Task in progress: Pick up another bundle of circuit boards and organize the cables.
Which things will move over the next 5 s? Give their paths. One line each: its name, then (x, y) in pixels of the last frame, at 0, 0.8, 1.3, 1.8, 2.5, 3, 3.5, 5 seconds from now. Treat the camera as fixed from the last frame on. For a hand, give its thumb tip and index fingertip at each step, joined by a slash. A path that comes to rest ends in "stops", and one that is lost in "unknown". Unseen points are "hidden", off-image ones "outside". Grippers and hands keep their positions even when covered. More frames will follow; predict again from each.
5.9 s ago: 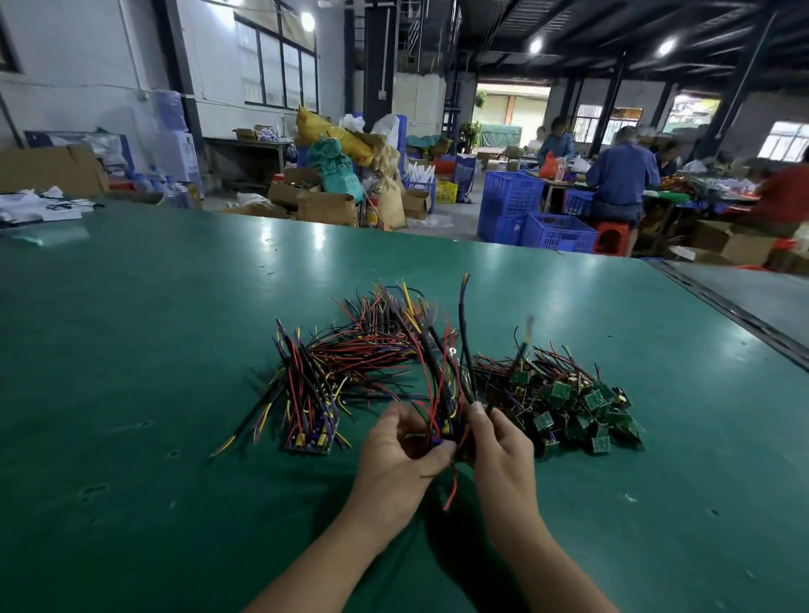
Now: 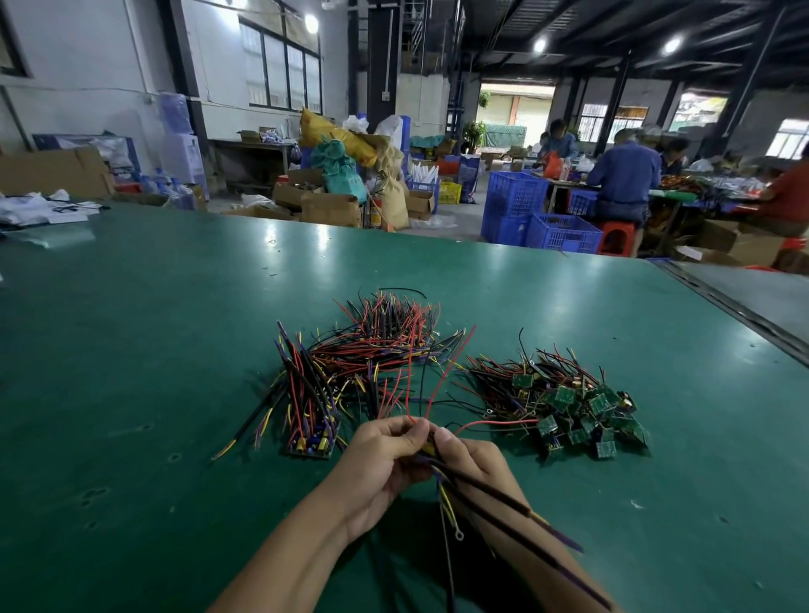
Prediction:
small bundle of wired circuit boards: (431, 451) (425, 452) (384, 409) (341, 384) (428, 434) (427, 442) (427, 447) (422, 425)
left hand: (432, 424)/(445, 436) (427, 424)/(436, 429) (377, 390)/(387, 383) (326, 372)/(329, 364) (427, 416)/(427, 417) (429, 431)/(428, 429) (423, 431)/(431, 433) (424, 425)/(411, 403)

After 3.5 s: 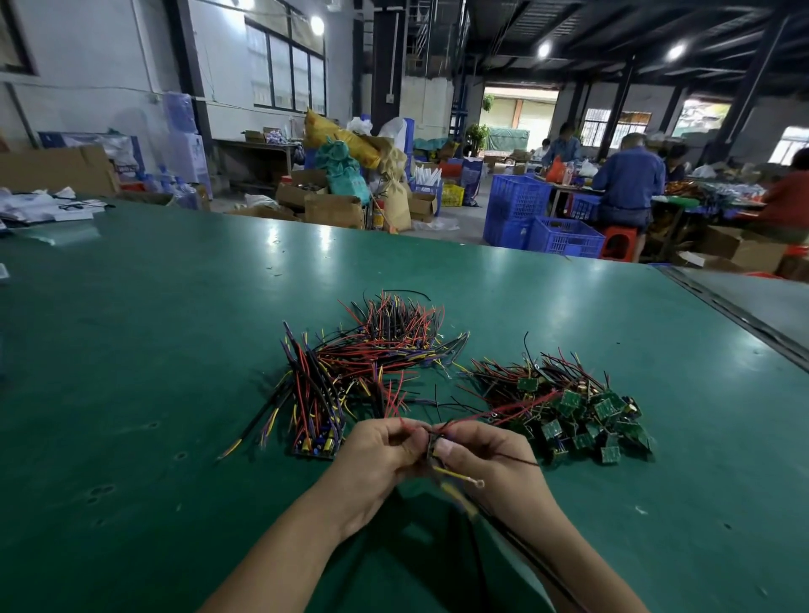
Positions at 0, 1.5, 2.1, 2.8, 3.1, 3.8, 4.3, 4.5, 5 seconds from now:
small bundle of wired circuit boards: (432, 449) (428, 427) (544, 411) (529, 415) (519, 415) (493, 416) (472, 444) (481, 450) (467, 444)
single wired circuit board: hidden hidden (474, 465) (442, 441) (425, 425) (445, 417) (451, 414) (462, 424) (447, 418)
left hand: (429, 433)/(436, 435) (430, 427)/(417, 405) (493, 488)/(466, 425) (426, 446)/(428, 419) (417, 455)/(413, 422) (460, 426)/(438, 431) (466, 417)/(444, 423) (471, 450)/(448, 444) (498, 470)/(479, 447)
right hand: (450, 443)/(445, 431) (397, 482)/(406, 429) (510, 418)/(513, 427) (484, 434)/(480, 440) (484, 451)/(458, 428) (450, 433)/(449, 427) (418, 484)/(410, 460) (422, 472)/(409, 440) (427, 467)/(408, 464)

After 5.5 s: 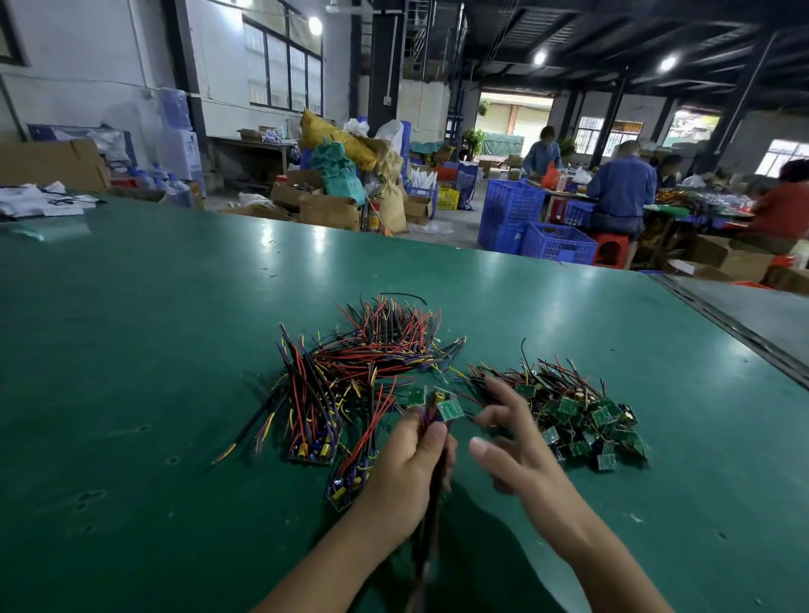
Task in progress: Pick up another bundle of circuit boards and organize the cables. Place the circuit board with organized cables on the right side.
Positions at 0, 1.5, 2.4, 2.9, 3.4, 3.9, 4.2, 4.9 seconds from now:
large bundle of wired circuit boards: (311, 412) (311, 412) (305, 389) (310, 396) (323, 416) stops
small strip of wired circuit boards: (354, 470) (354, 470) (354, 470) (393, 461) (445, 416) (436, 418) (437, 422) (433, 427)
left hand: (444, 419)/(453, 440) (408, 408)/(453, 446) (325, 384)/(345, 423) (353, 390)/(366, 420) (431, 440)/(434, 446) (419, 439)/(418, 424) (416, 438)/(424, 433) (442, 478)/(410, 456)
right hand: (471, 451)/(479, 378) (551, 364)/(568, 390) (368, 476)/(382, 472) (402, 472)/(405, 466) (437, 448)/(447, 437) (436, 438)/(440, 434) (433, 439)/(445, 441) (433, 449)/(463, 399)

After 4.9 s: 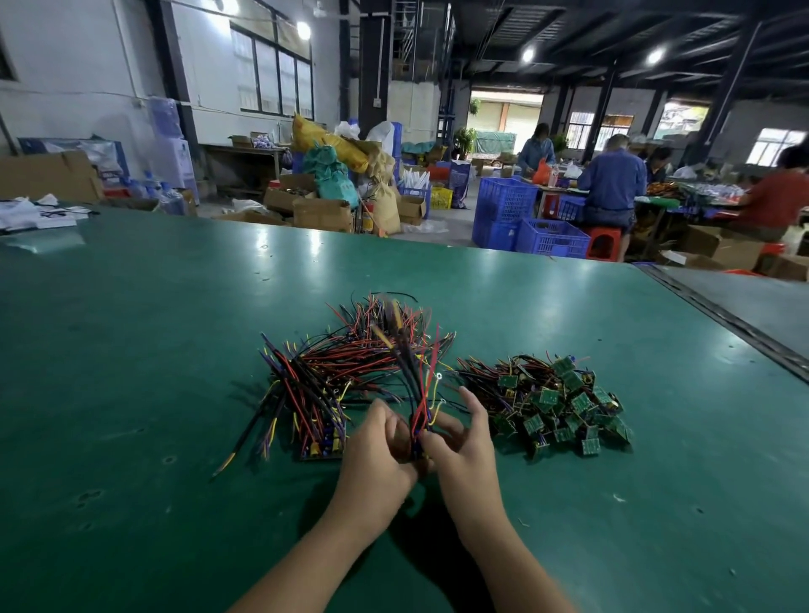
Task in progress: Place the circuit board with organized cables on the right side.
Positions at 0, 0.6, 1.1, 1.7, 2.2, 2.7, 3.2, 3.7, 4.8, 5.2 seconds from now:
small strip of wired circuit boards: (418, 417) (411, 412) (434, 428) (439, 428) (461, 432) (432, 462) (447, 470) (419, 445) (426, 438) (400, 416)
left hand: (430, 466)/(397, 445) (414, 429)/(386, 363) (424, 424)/(375, 371) (437, 449)/(427, 434) (374, 442)/(358, 373) (440, 459)/(439, 458) (441, 468)/(448, 457) (422, 436)/(423, 432) (423, 436)/(423, 428) (399, 418)/(403, 408)
right hand: (421, 439)/(449, 390) (414, 433)/(419, 411) (460, 417)/(446, 410) (424, 417)/(439, 390) (469, 400)/(467, 383) (414, 422)/(417, 376) (443, 401)/(415, 418) (425, 425)/(427, 426) (435, 422)/(429, 422) (447, 439)/(461, 437)

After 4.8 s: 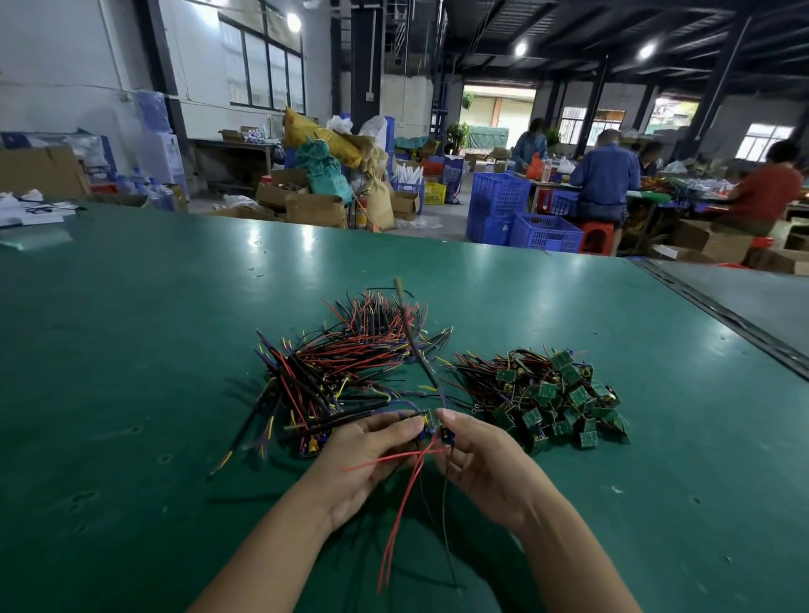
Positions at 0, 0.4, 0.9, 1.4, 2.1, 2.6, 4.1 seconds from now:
small strip of wired circuit boards: (426, 434) (400, 412) (416, 428) (421, 436) (425, 436) (422, 446) (403, 454)
left hand: (424, 432)/(423, 424) (398, 414)/(402, 403) (424, 423)/(416, 412) (422, 450)/(412, 432) (424, 434)/(425, 429) (416, 449)/(424, 437) (435, 430)/(425, 397)
right hand: (435, 418)/(429, 418) (446, 434)/(460, 432) (417, 422)/(423, 413) (429, 432)/(420, 423) (422, 431)/(425, 421) (422, 438)/(418, 448) (428, 414)/(432, 425)

